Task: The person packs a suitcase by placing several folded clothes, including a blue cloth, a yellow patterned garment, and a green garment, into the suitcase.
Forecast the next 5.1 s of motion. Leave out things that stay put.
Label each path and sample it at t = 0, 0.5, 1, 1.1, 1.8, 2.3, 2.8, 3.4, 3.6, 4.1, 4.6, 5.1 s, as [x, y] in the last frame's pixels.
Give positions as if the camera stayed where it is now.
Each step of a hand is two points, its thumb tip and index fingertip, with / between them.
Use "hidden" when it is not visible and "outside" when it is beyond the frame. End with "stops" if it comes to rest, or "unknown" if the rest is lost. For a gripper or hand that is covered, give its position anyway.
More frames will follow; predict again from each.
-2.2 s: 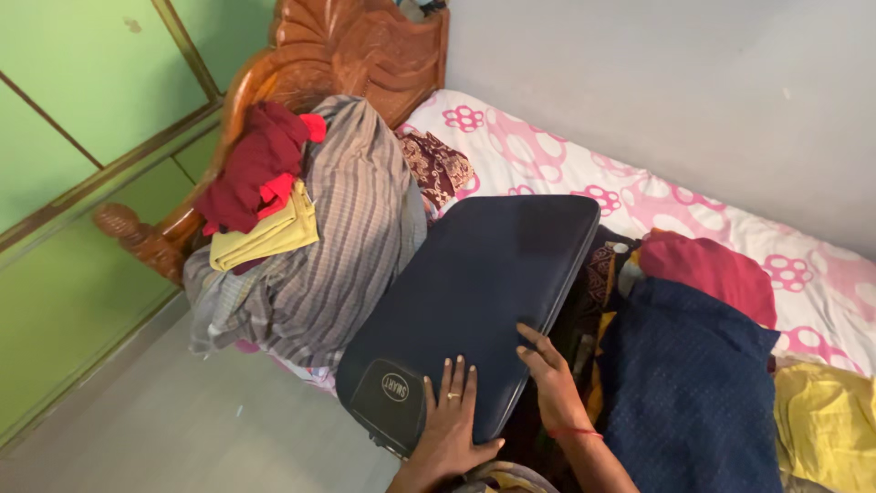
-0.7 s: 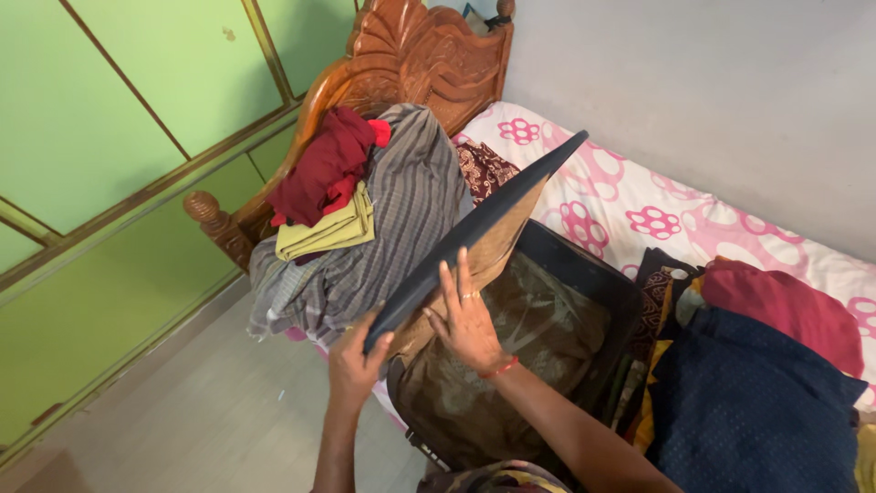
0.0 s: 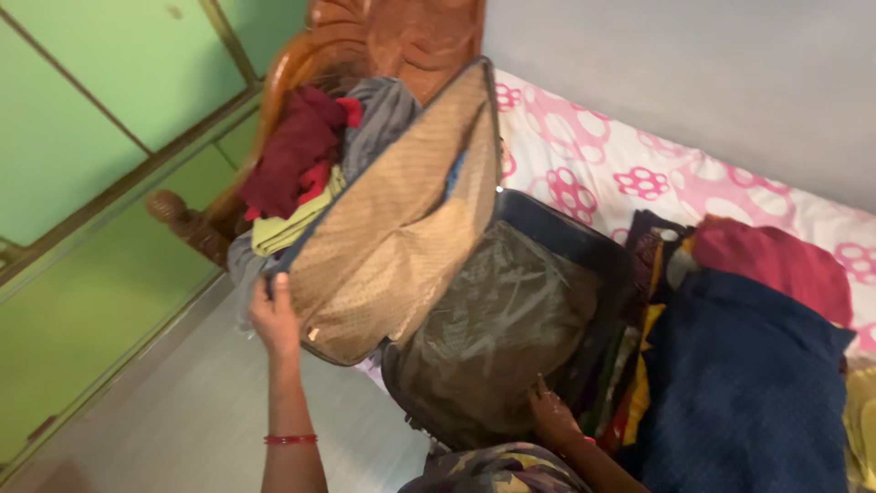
navy suitcase lid with tan lining: [390, 226] [373, 202] [362, 199] [391, 203] stops
navy blue dotted cloth: [742, 383] [742, 383] [742, 383] [742, 383] [742, 383] [781, 426] [850, 434] [778, 433] [770, 429] [818, 412] outside [739, 297]
left hand: [281, 274]/[274, 271] [285, 295]/[277, 290] [313, 330]/[299, 329] [358, 352]/[329, 354] [617, 393]/[617, 382] [727, 425]/[721, 414] [711, 371]/[733, 361] [657, 419]/[639, 377] [618, 407]/[606, 376] [678, 371]/[666, 362] [692, 175]/[687, 169] [565, 259]/[555, 220]
right hand: [534, 412]/[525, 380] [528, 426]/[529, 406] [537, 429]/[538, 409] [553, 418]/[551, 398] [710, 427]/[706, 418] [813, 480]/[782, 470] [745, 485]/[719, 442] outside/[643, 469] outside/[658, 466] outside/[750, 480] outside [812, 213]/[805, 197]

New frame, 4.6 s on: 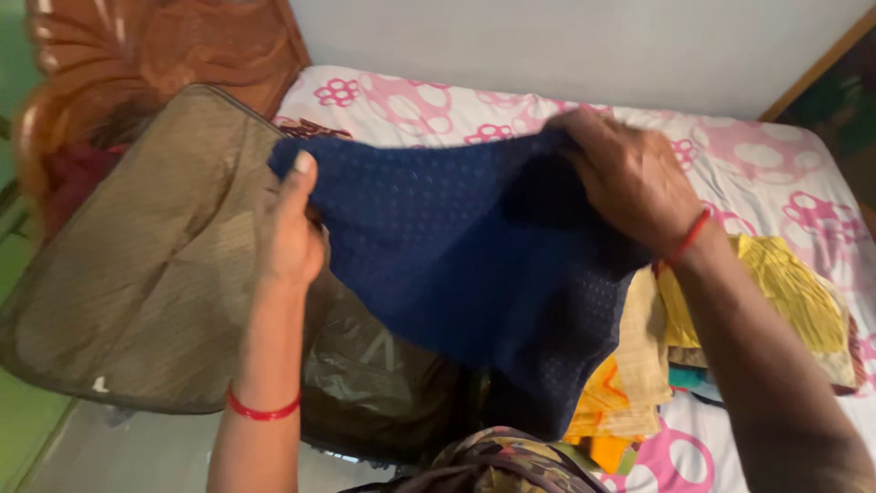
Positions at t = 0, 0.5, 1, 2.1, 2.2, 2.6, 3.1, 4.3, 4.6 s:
navy blue dotted cloth: [472, 246] [376, 253] [367, 283] [375, 349] [372, 346] [375, 338] [367, 355] [410, 204] [399, 200]
left hand: [307, 160]/[313, 153] [251, 269]/[252, 232] [213, 233]/[244, 225] [291, 437]/[296, 445] [290, 427]/[296, 434] [263, 415]/[288, 406] [234, 427]/[248, 424] [365, 141]/[361, 146] [353, 160]/[354, 164]
right hand: [568, 152]/[561, 126] [414, 158]/[399, 147] [396, 202]/[400, 176] [423, 442]/[408, 429] [424, 442]/[410, 426] [425, 409]/[407, 390] [433, 380]/[406, 353] [463, 149]/[462, 139] [458, 154]/[451, 145]

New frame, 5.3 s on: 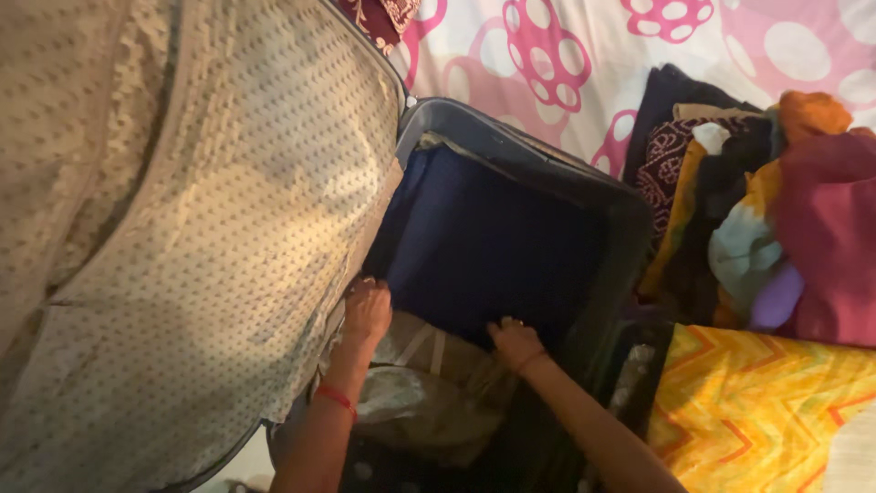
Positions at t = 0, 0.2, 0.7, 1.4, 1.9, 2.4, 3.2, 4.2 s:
navy blue dotted cloth: [486, 246] [482, 240] [463, 230] [483, 232] stops
yellow zigzag garment with cream border: [766, 414] [766, 414] [766, 414] [766, 414] [754, 430] [747, 432] [770, 460] [721, 458]
left hand: [383, 297]/[380, 289] [413, 259]/[397, 244] [419, 185]/[409, 176] [612, 363]/[612, 357] [693, 450]/[664, 426] [742, 484]/[713, 444] outside/[763, 469] [674, 482]/[662, 465]
right hand: [496, 347]/[489, 324] [511, 286]/[519, 269] [489, 248]/[531, 216] [686, 390]/[698, 367] [767, 481]/[829, 462] outside/[841, 476] outside outside

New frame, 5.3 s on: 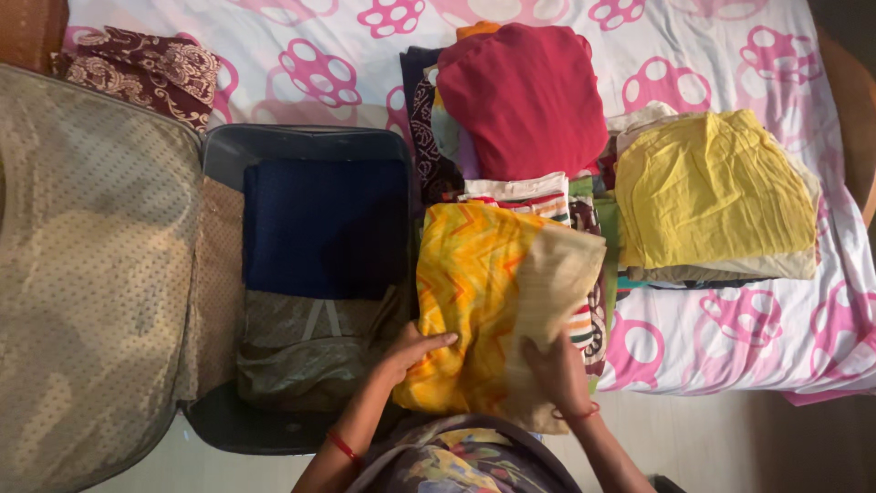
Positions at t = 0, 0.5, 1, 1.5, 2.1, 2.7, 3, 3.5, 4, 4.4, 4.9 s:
yellow zigzag garment with cream border: [504, 312] [480, 304] [315, 279] [310, 245] [313, 238] [330, 230] stops
multicolour striped garment: [527, 199] [527, 199] [527, 199] [527, 199] [527, 199] [527, 199] [527, 199] [527, 199] [527, 282] [525, 285] [522, 314]
left hand: [454, 339]/[450, 334] [445, 336]/[442, 319] [304, 334]/[303, 317] [363, 293]/[354, 288] [330, 297]/[311, 295] [378, 301]/[367, 285] [423, 313]/[418, 293] [470, 340]/[467, 324] [508, 328]/[516, 348] [521, 336]/[516, 333] [512, 374]/[513, 356]
right hand: [522, 342]/[537, 325] [519, 329]/[532, 293] [348, 235]/[338, 214] [319, 196]/[311, 173] [336, 222]/[329, 202] [367, 252]/[365, 229] [470, 280]/[467, 261] [528, 358]/[520, 330] [513, 377]/[510, 353] [556, 372]/[540, 384] [537, 343]/[544, 313]

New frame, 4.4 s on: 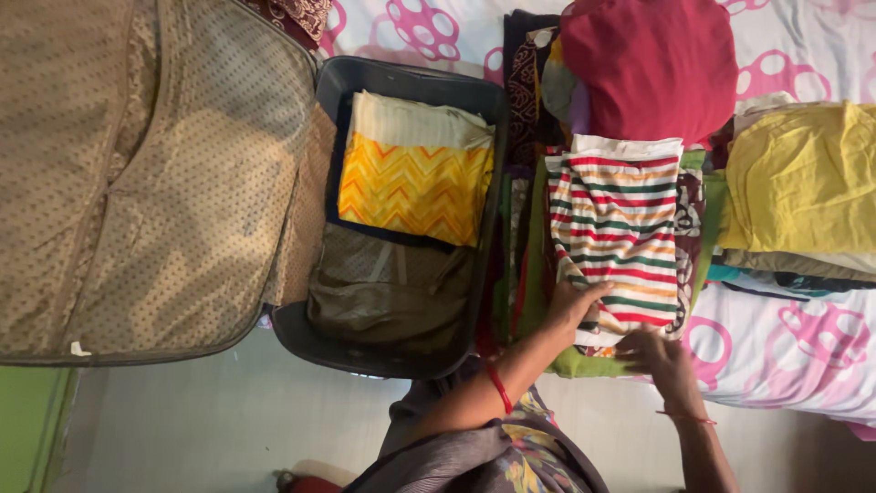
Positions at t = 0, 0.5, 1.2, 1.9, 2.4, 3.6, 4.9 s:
multicolour striped garment: [616, 244] [618, 264] [386, 294] [390, 290] [365, 296] [396, 345] [396, 345]
folded white garment: [627, 147] [627, 147] [627, 147] [627, 147] [627, 147] [613, 228] [538, 277]
left hand: [610, 287]/[602, 286] [603, 318]/[601, 304] [350, 298]/[353, 289] [374, 306]/[364, 305] [408, 295]/[378, 299] [574, 308]/[553, 286] [482, 301]/[481, 278]
right hand: [645, 327]/[619, 340] [644, 286]/[653, 261] [402, 289]/[403, 272] [425, 293]/[429, 284] [427, 308]/[422, 289] [656, 251]/[674, 237] [578, 278]/[557, 225]

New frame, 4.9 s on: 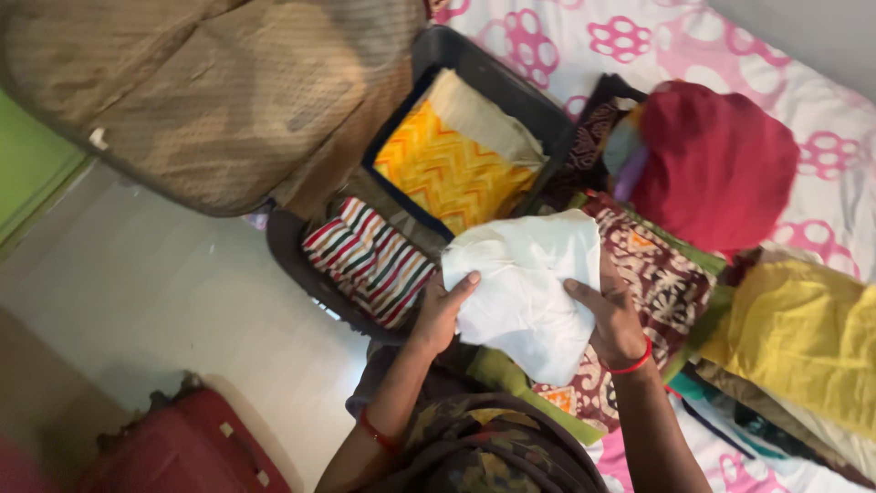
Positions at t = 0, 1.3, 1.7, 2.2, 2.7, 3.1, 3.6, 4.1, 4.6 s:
folded white garment: [527, 290] [367, 254] [375, 259] stops
maroon batik print garment: [643, 288] [643, 288] [643, 288] [643, 288] [629, 318] [629, 314] [643, 314] [444, 219] [374, 247]
left hand: [472, 275]/[479, 260] [398, 300]/[379, 294] [419, 294]/[419, 289] [533, 297]/[530, 289] [560, 321]/[543, 299] [580, 326]/[562, 302] [586, 321]/[565, 299] [423, 271]/[413, 267] [382, 290]/[362, 283]
right hand: [567, 288]/[571, 237] [420, 270]/[411, 249] [440, 268]/[433, 257] [644, 295]/[639, 283] [667, 344]/[700, 335] [656, 351]/[689, 351] [668, 341]/[683, 331] [497, 229]/[502, 214] [405, 232]/[405, 215]

